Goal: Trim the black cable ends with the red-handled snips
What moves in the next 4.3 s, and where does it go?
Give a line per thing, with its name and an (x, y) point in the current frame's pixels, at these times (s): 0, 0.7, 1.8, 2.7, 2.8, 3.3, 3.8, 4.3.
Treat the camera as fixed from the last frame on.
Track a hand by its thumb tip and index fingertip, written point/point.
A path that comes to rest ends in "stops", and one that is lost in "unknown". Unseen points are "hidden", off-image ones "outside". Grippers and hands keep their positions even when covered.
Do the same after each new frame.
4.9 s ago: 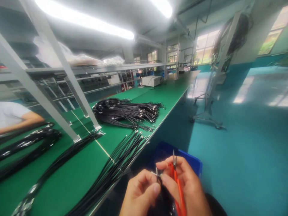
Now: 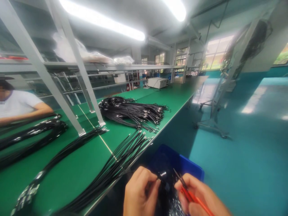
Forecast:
red-handled snips: (187, 192) (195, 177) (189, 181) (180, 185) (180, 186) (176, 183) (175, 180) (177, 183)
black cable: hidden hidden (172, 189) (167, 189) (165, 190) (161, 187) (161, 185) (158, 186)
left hand: (154, 177)/(156, 185) (114, 179)/(119, 179) (175, 190)/(167, 199) (165, 185)/(164, 194) (161, 181)/(162, 192) (151, 180)/(158, 175) (160, 187)/(163, 191) (160, 185)/(157, 191)
right hand: (188, 202)/(178, 191) (183, 174)/(183, 168) (174, 175)/(179, 170) (171, 185)/(169, 178) (170, 188)/(170, 180) (169, 178)/(169, 173) (167, 175)/(168, 173) (163, 176)/(167, 170)

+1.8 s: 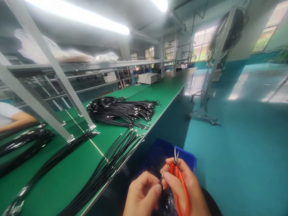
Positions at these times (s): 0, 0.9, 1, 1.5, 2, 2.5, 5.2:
red-handled snips: (176, 172) (169, 177) (169, 177) (165, 175) (164, 173) (166, 175) hidden
black cable: (161, 181) (156, 182) (155, 184) (151, 182) (151, 179) (148, 181) (150, 175)
left hand: (164, 182)/(158, 191) (154, 179)/(154, 188) (151, 176)/(153, 186) (141, 176)/(148, 170) (151, 181)/(154, 185) (149, 180)/(148, 186) (148, 176)/(149, 181)
right hand: (162, 169)/(168, 162) (160, 178)/(159, 171) (159, 181)/(159, 173) (157, 172)/(158, 167) (155, 170)/(157, 167) (153, 171)/(157, 165) unknown

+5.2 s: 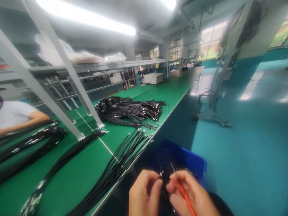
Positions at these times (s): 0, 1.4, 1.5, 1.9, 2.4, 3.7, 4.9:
red-handled snips: hidden (176, 195) (177, 201) (193, 179) (204, 169) (182, 178) (175, 176)
black cable: (161, 177) (162, 183) (162, 181) hidden hidden hidden hidden
black cable: hidden hidden hidden hidden (163, 165) (166, 187) (160, 183)
left hand: (159, 178)/(160, 183) (162, 184)/(157, 188) (161, 183)/(156, 188) (143, 183)/(146, 183) (150, 169)/(155, 165) (166, 188)/(165, 196) (151, 177)/(156, 171)

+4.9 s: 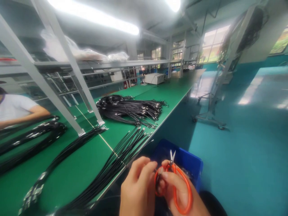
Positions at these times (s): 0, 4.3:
red-handled snips: (173, 172) (181, 181)
black cable: (159, 178) (158, 172)
left hand: (150, 172)/(156, 166) (154, 173)/(158, 177)
right hand: (164, 171)/(164, 164) (163, 184)/(170, 176)

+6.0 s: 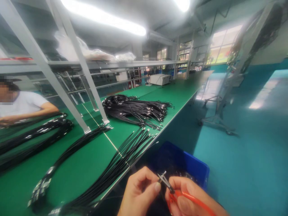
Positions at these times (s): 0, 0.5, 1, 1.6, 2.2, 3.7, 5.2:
red-handled snips: (176, 194) (185, 195) (190, 183) (195, 173) (194, 181) (185, 179) (181, 172)
black cable: (160, 181) (154, 178) hidden hidden hidden hidden hidden
black cable: hidden hidden hidden (168, 169) (177, 187) (171, 182) (165, 177)
left hand: (161, 183)/(157, 189) (158, 180)/(157, 186) (124, 172)/(129, 172) (164, 169)/(168, 164) (182, 188)/(171, 192) (170, 177)/(167, 185) (164, 179)/(166, 184)
right hand: (180, 201)/(166, 195) (183, 208)/(176, 193) unknown

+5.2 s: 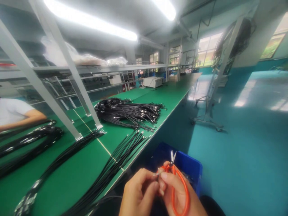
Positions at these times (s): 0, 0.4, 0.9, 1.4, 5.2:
red-handled snips: (172, 172) (172, 172) (169, 169) (176, 179) hidden
left hand: (158, 180)/(160, 185) (157, 181)/(153, 188) (159, 186)/(155, 192) (157, 185)/(152, 191) (153, 179)/(157, 184)
right hand: (164, 169)/(165, 169) (161, 169)/(164, 163) (156, 168)/(161, 160) (160, 175)/(165, 169) unknown

